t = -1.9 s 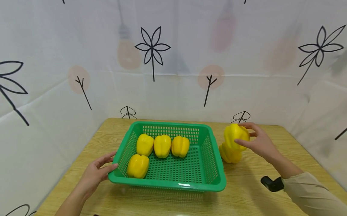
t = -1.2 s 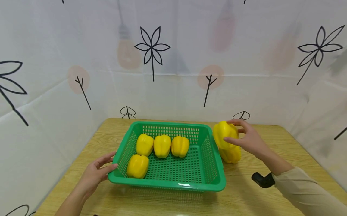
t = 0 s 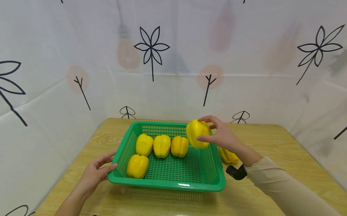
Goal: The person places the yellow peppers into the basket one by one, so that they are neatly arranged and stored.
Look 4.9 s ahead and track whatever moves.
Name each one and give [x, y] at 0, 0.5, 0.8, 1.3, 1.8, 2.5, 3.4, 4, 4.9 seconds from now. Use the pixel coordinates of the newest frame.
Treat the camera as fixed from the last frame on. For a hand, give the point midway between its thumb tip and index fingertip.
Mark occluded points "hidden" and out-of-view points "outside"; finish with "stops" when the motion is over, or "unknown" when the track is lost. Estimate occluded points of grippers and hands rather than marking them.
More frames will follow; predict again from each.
yellow bell pepper: [198, 134] [187, 135] [180, 138] [173, 148] [169, 164] [162, 167] [159, 168] stops
right hand: [203, 130] [191, 131] [184, 134] [173, 144] [168, 162] [167, 163] [173, 150] [185, 141] [212, 138]

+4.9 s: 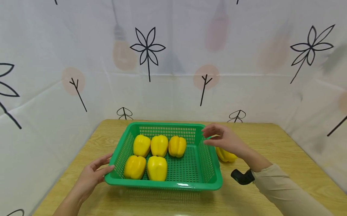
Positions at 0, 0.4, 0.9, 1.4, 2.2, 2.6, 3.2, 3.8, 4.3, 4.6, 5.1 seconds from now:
yellow bell pepper: [226, 154] [226, 154] [226, 154] [226, 154] [226, 152] [226, 154] [228, 153] [232, 143] [227, 139] [221, 138] [208, 138]
right hand: [208, 137] [219, 137] [227, 139] [231, 142] [231, 146] [231, 148] [234, 147] [239, 138] [233, 133] [227, 132] [214, 133]

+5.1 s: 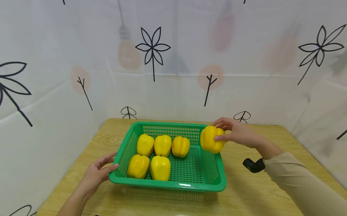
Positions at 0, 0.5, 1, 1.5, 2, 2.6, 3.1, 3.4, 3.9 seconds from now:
yellow bell pepper: [213, 139] [195, 140] [182, 146] [179, 159] [180, 168] stops
right hand: [218, 134] [200, 134] [187, 140] [183, 152] [183, 160] [187, 160] [185, 145] [191, 135] unknown

